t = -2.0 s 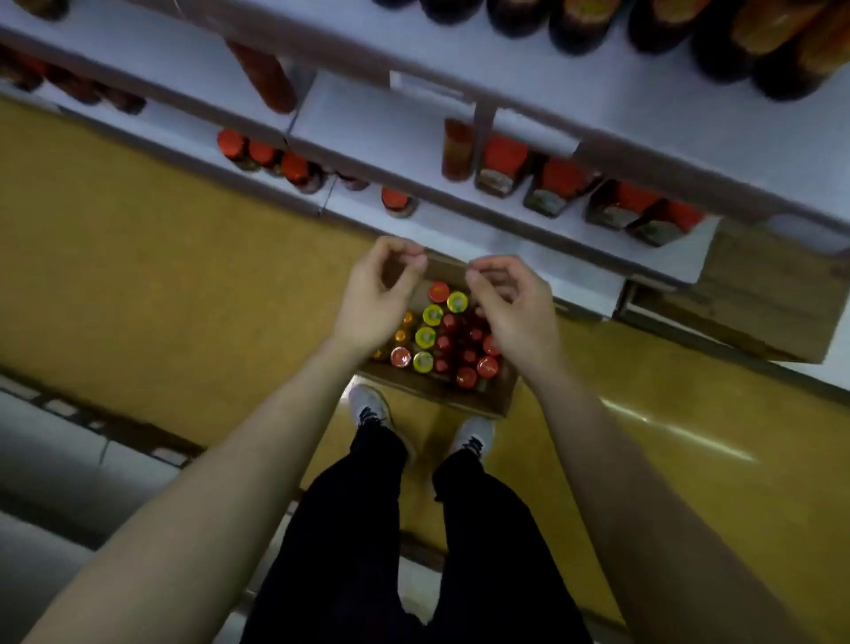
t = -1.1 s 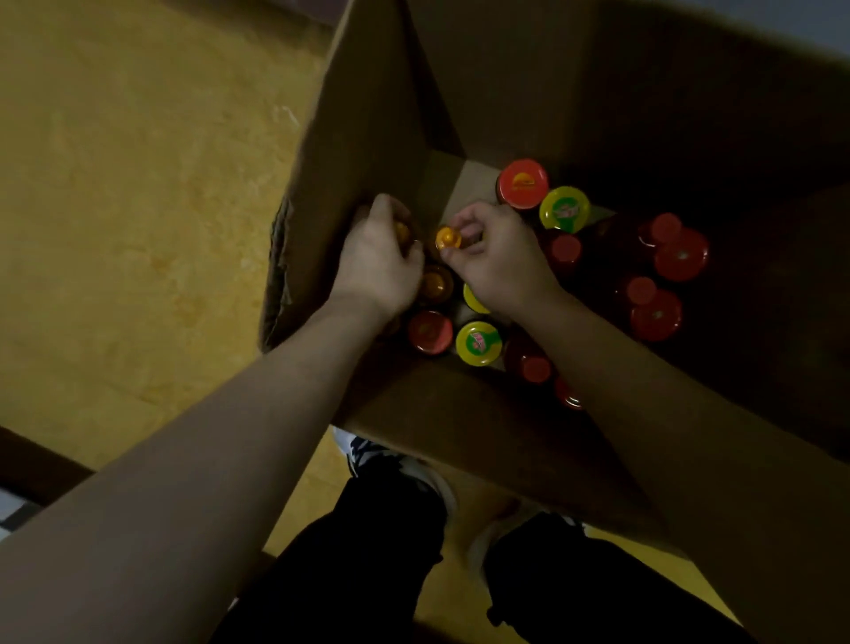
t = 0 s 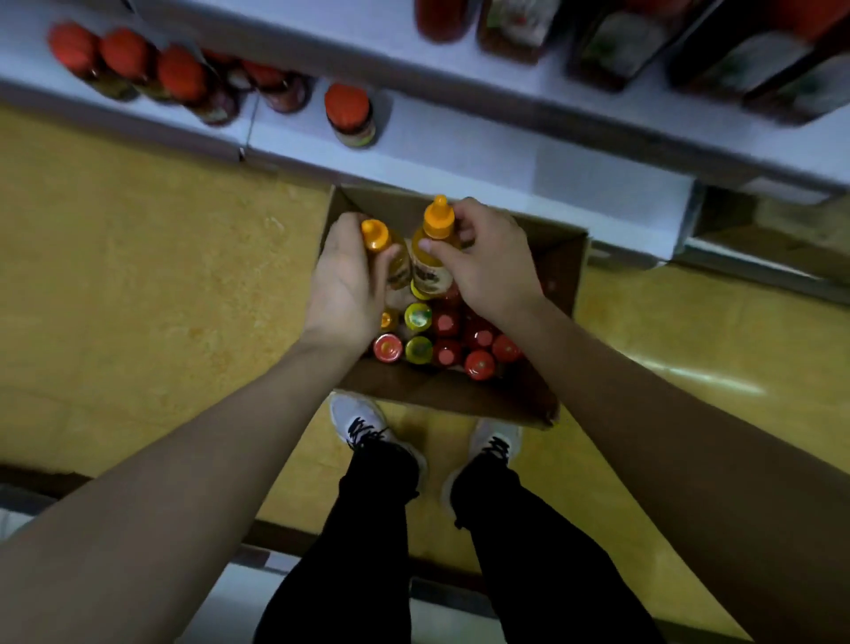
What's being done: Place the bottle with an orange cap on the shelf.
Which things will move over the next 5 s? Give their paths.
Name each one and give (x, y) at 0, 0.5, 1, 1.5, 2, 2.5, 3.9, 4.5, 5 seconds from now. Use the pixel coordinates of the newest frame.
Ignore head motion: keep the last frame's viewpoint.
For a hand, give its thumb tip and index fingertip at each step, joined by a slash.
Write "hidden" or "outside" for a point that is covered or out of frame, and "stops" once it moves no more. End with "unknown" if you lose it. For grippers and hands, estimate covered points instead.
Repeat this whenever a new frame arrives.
yellow sauce bottle with orange cap: (385, 255) (422, 78) hidden hidden hidden hidden hidden hidden hidden

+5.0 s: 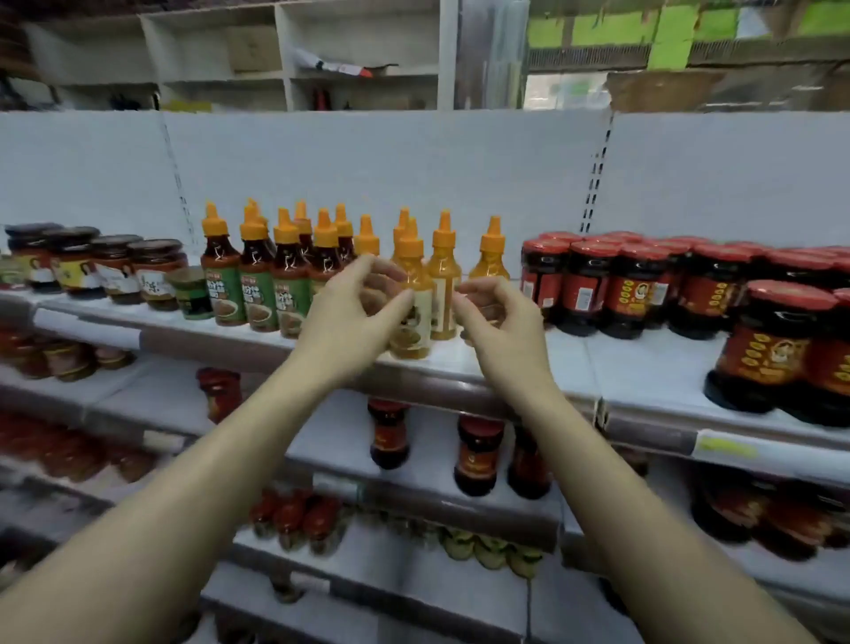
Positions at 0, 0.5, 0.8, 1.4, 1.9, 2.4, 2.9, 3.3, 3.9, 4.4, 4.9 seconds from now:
left hand: (412, 291)/(405, 280) (427, 548)/(433, 537) outside outside outside outside outside outside outside outside outside
right hand: (455, 293)/(457, 291) (472, 524)/(462, 520) outside outside outside outside outside outside outside outside outside

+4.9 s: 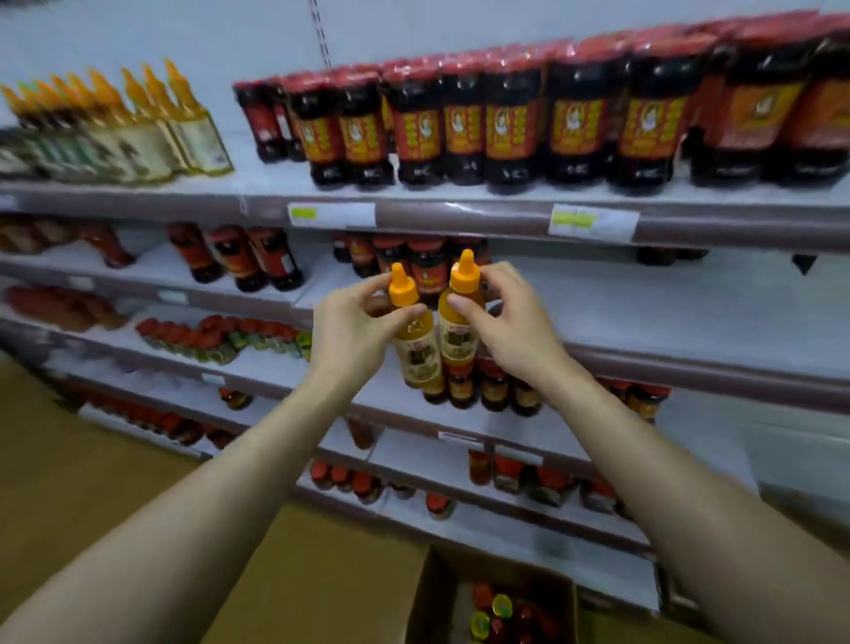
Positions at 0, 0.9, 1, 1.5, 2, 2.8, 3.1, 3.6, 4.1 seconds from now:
yellow sauce bottle with orange cap: (416, 337) (4, 195) outside (70, 140) (99, 110) (123, 132) (117, 132) (126, 136) (126, 136)
yellow sauce bottle with orange cap: (460, 319) (73, 185) (67, 175) (135, 137) (161, 122) (161, 134) stops
left hand: (425, 305)/(407, 277) (29, 145)/(27, 106) (14, 132)/(20, 97) (88, 96)/(93, 68) (109, 76)/(110, 56) (135, 98)/(133, 98) (130, 101)/(127, 102) (84, 94)/(77, 70) (92, 229)/(106, 235)
right hand: (452, 295)/(456, 283) (52, 140)/(38, 135) (45, 127)/(38, 126) (112, 90)/(120, 91) (136, 80)/(151, 83) (131, 95)/(157, 101) (131, 98)/(158, 96) (132, 95)/(148, 90) (110, 225)/(107, 231)

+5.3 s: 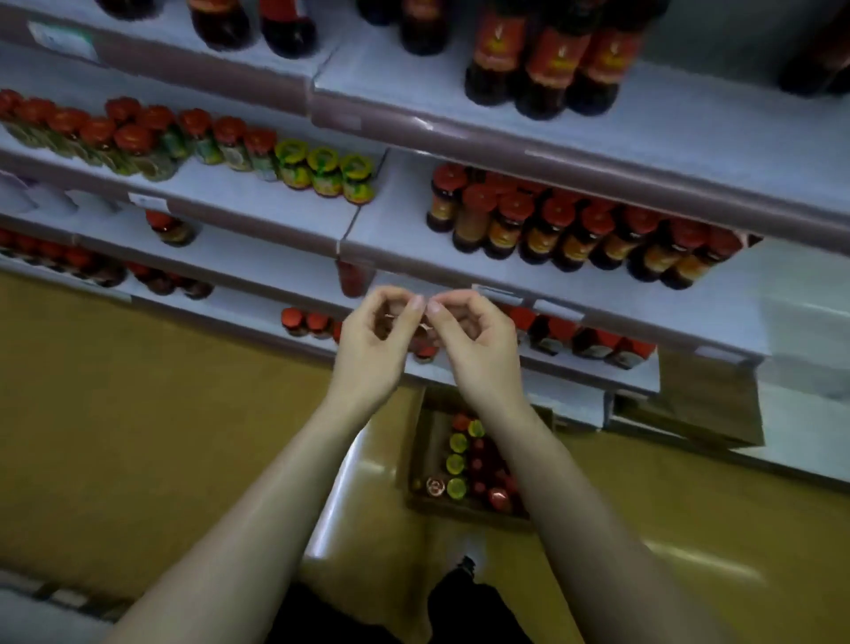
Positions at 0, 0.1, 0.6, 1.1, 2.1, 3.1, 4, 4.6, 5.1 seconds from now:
yellow sauce bottle with orange cap: (417, 485) (417, 485) hidden hidden (490, 435) outside outside outside outside
left hand: (419, 301)/(418, 307) (455, 331)/(454, 333) (452, 433)/(450, 422) (428, 477)/(423, 453) (491, 450)/(483, 429) outside outside outside outside
right hand: (434, 309)/(430, 309) (473, 331)/(470, 330) (465, 425)/(459, 419) (425, 477)/(420, 473) (485, 439)/(482, 432) outside outside outside outside

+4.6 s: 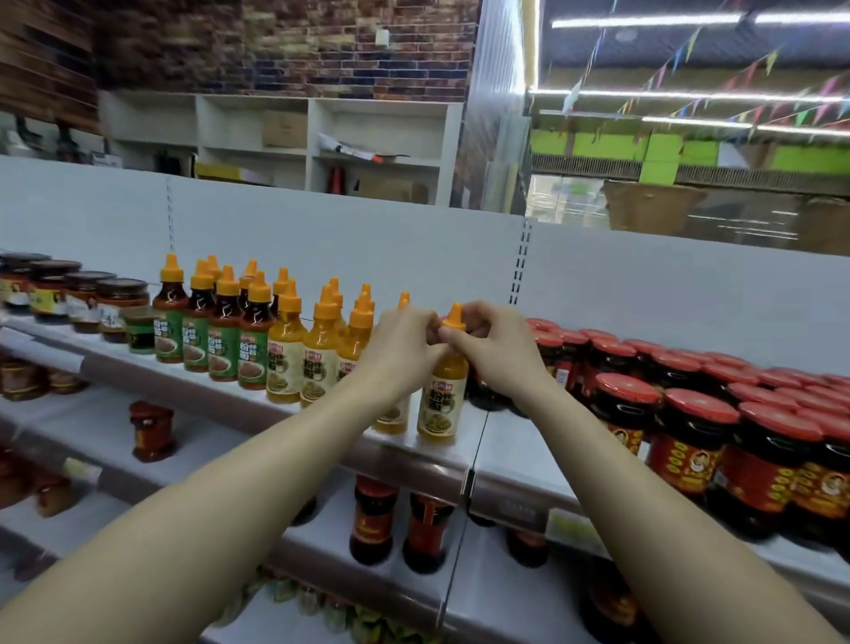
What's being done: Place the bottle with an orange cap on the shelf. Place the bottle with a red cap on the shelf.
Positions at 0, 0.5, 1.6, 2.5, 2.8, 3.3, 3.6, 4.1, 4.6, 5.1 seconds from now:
yellow sauce bottle with orange cap: (444, 382) (437, 387) (432, 405) stops
left hand: (452, 341)/(442, 340) (445, 343)/(435, 345) outside outside outside outside outside outside outside outside
right hand: (439, 327)/(450, 316) (430, 330)/(441, 323) outside outside outside outside outside outside outside outside

